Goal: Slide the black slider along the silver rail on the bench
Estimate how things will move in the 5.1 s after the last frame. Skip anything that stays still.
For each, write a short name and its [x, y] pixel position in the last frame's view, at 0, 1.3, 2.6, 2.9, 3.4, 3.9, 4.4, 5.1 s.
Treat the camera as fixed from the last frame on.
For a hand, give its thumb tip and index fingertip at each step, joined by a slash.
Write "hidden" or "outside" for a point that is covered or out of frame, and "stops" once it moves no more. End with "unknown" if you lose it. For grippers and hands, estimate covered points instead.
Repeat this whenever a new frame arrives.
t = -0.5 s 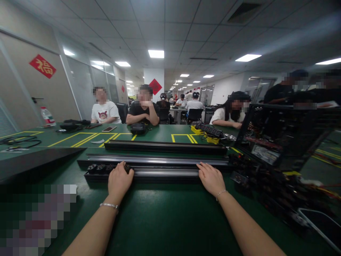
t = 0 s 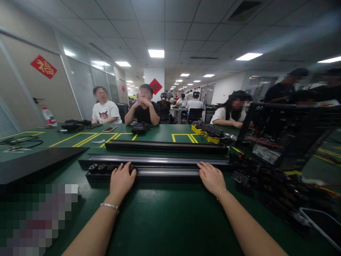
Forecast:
black slider block: [131, 168] [135, 169] [143, 169] [143, 168] [143, 168] [143, 169] [145, 169] [150, 169]
left hand: [134, 169]/[130, 163] [139, 171]/[133, 163] [144, 171]/[139, 164] [144, 171]/[139, 164] [144, 172]/[140, 165] [145, 172]/[141, 165] [144, 173]/[142, 165] [151, 174]/[146, 166]

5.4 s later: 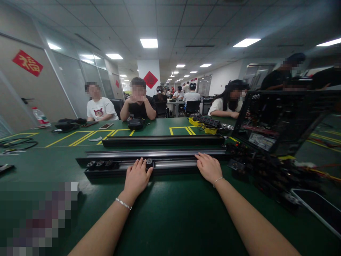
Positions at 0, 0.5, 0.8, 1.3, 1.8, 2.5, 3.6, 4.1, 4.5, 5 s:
black slider block: [150, 163] [152, 163] [152, 163] [154, 164] [159, 164] [163, 163] [169, 162] [174, 161] [174, 160] [180, 160]
left hand: [151, 168]/[146, 160] [154, 169]/[149, 161] [154, 169]/[149, 161] [157, 171]/[151, 162] [160, 173]/[156, 162] [161, 174]/[159, 161] [158, 175]/[158, 162] stops
right hand: [199, 160]/[195, 156] [199, 160]/[195, 156] [199, 160]/[195, 156] [199, 160]/[195, 156] [199, 160]/[195, 156] [168, 164]/[167, 156] [167, 164]/[168, 160] [171, 162]/[172, 160] [171, 162]/[173, 160] [177, 161]/[180, 157]

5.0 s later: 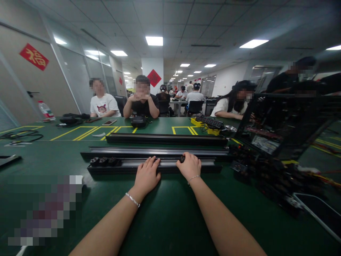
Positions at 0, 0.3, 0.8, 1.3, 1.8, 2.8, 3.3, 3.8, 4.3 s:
black slider block: [182, 159] [185, 159] [190, 159] [194, 159] [198, 159] [201, 159] [204, 159] [206, 159] [209, 158]
right hand: [179, 160]/[182, 156] [182, 160]/[184, 156] [188, 160]/[190, 155] [192, 160]/[194, 155] [195, 161]/[198, 155] [198, 161]/[203, 156] [200, 161]/[205, 156] [202, 160]/[209, 155] [205, 160]/[210, 156]

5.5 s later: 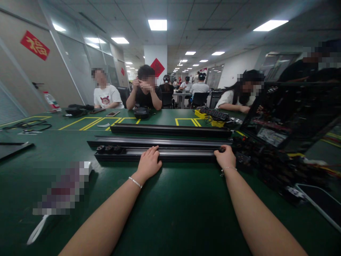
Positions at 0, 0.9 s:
black slider block: [222, 149] [246, 149]
right hand: [216, 151]/[220, 147] [240, 148]/[246, 144]

